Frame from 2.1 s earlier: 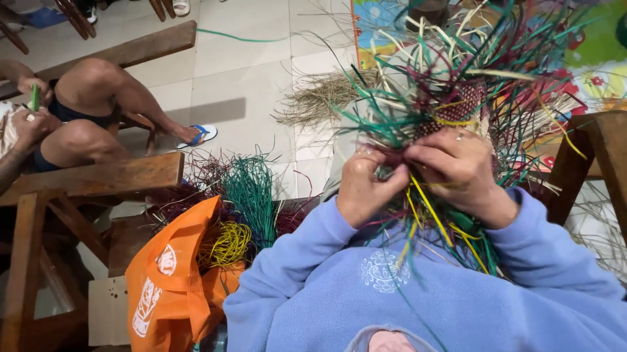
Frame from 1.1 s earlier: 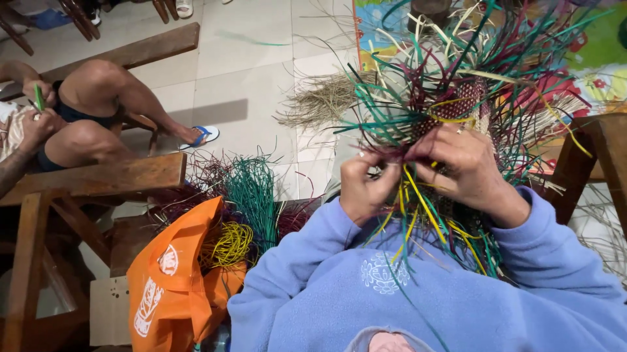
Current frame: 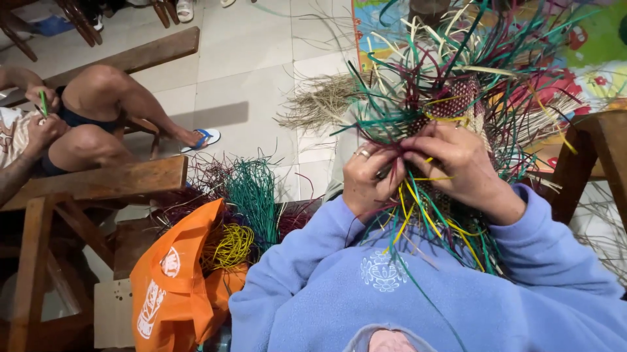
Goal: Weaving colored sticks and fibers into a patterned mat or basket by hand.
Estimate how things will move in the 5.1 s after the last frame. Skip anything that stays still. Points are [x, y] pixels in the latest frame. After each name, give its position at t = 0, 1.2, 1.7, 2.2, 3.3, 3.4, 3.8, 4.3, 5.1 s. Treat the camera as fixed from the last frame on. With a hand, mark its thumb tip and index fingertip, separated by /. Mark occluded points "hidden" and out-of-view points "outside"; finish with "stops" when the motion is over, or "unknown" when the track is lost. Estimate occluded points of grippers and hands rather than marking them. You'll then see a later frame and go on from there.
left hand: [403, 155]/[401, 156] [405, 168]/[403, 153] [406, 162]/[401, 160] [406, 161]/[402, 161] [383, 162]/[394, 154] [386, 162]/[396, 160] [339, 163]/[362, 162] [398, 157]/[406, 153] [395, 167]/[399, 163]
right hand: [405, 153]/[408, 148] [414, 170]/[416, 162] [413, 157]/[409, 153] [390, 200]/[377, 192] [435, 165]/[431, 153] [424, 166]/[424, 155] [417, 165]/[414, 155] [411, 164]/[409, 153] [402, 161]/[408, 160]

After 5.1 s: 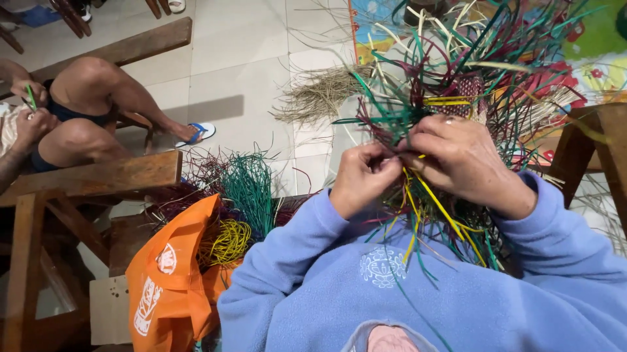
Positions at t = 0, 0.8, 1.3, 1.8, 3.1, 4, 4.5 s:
left hand: [394, 162]/[399, 158] [408, 151]/[406, 146] [400, 161]/[401, 151] [404, 154]/[403, 146] [410, 155]/[409, 149] [406, 169]/[401, 147] [412, 152]/[404, 141]
right hand: [403, 156]/[409, 155] [404, 153]/[401, 147] [404, 154]/[405, 146] [426, 159]/[412, 156] [405, 165]/[413, 160] [395, 178]/[411, 165] [412, 171]/[413, 165]

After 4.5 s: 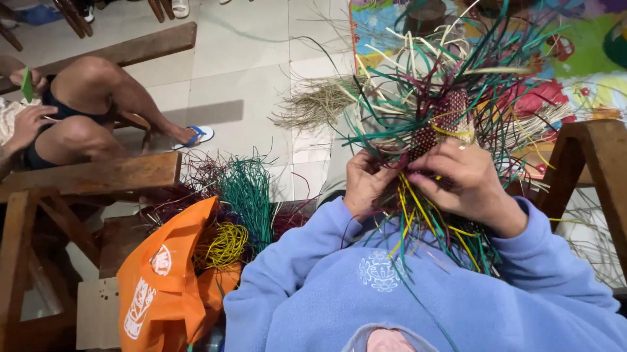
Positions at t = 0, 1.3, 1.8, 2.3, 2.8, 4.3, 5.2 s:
partly woven multicolored fiber basket: [436, 137] [445, 146] [444, 141] [442, 137] [443, 139] [443, 135] [441, 134]
left hand: [412, 159]/[403, 148] [404, 159]/[401, 153] [395, 157]/[401, 158] [401, 166]/[398, 169] [404, 164]/[408, 160] [407, 162]/[392, 175] [399, 158]/[397, 153]
right hand: [412, 177]/[413, 171] [395, 199]/[373, 196] [428, 159]/[419, 154] [406, 162]/[401, 145] [420, 177]/[411, 169] [414, 165]/[407, 160] [411, 161]/[410, 158]

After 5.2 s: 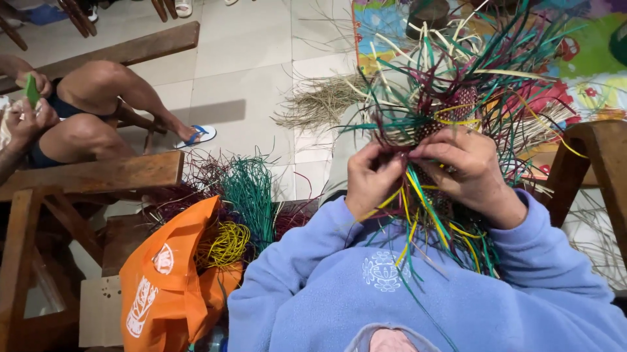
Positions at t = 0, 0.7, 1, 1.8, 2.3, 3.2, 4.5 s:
partly woven multicolored fiber basket: [445, 133] [448, 139] [444, 151] [521, 153] [480, 151] [472, 139] [472, 145]
left hand: [402, 157]/[400, 152] [409, 165]/[413, 152] [410, 175]/[413, 166] [488, 175]/[479, 162] [447, 154]/[448, 157] [430, 160]/[418, 148] [422, 134]/[420, 145]
right hand: [414, 160]/[413, 157] [418, 187]/[415, 168] [428, 183]/[412, 179] [506, 170]/[514, 170] [433, 185]/[467, 188] [444, 161]/[436, 152] [423, 181]/[405, 185]

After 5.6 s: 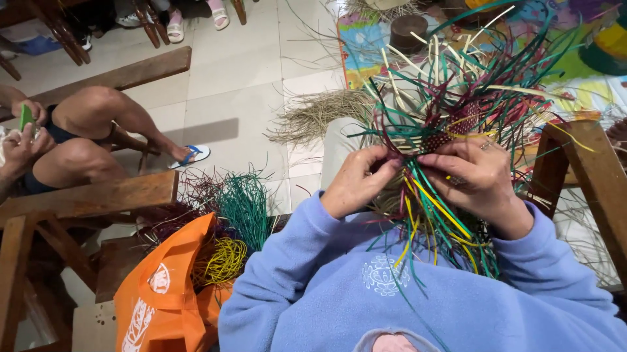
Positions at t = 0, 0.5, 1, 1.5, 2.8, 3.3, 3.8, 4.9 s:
partly woven multicolored fiber basket: [451, 145] [448, 146] [445, 144] [445, 141] [445, 142] [444, 140] [441, 143] [436, 138]
left hand: [396, 163]/[391, 172] [407, 170]/[408, 166] [400, 164]/[404, 165] [416, 164]/[406, 167] [410, 170]/[394, 180] [407, 174]/[402, 167] [405, 158]/[399, 162] [403, 156]/[395, 151]
right hand: [424, 168]/[422, 159] [419, 163]/[422, 159] [416, 177]/[412, 172] [411, 162]/[410, 157] [419, 170]/[411, 166] [414, 162]/[414, 156] [419, 184]/[421, 176] [415, 156]/[409, 148]

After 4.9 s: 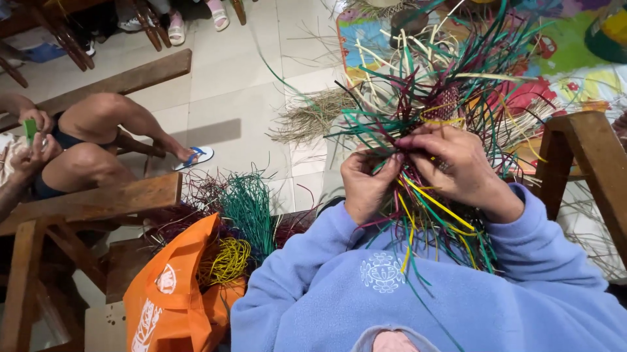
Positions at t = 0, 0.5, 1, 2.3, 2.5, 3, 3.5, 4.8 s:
right hand: [411, 153]/[405, 145] [406, 158]/[401, 157] [410, 170]/[411, 167] [412, 156]/[408, 152] [410, 155]/[409, 151] [402, 154]/[403, 147] [413, 174]/[408, 167] [410, 157]/[409, 152]

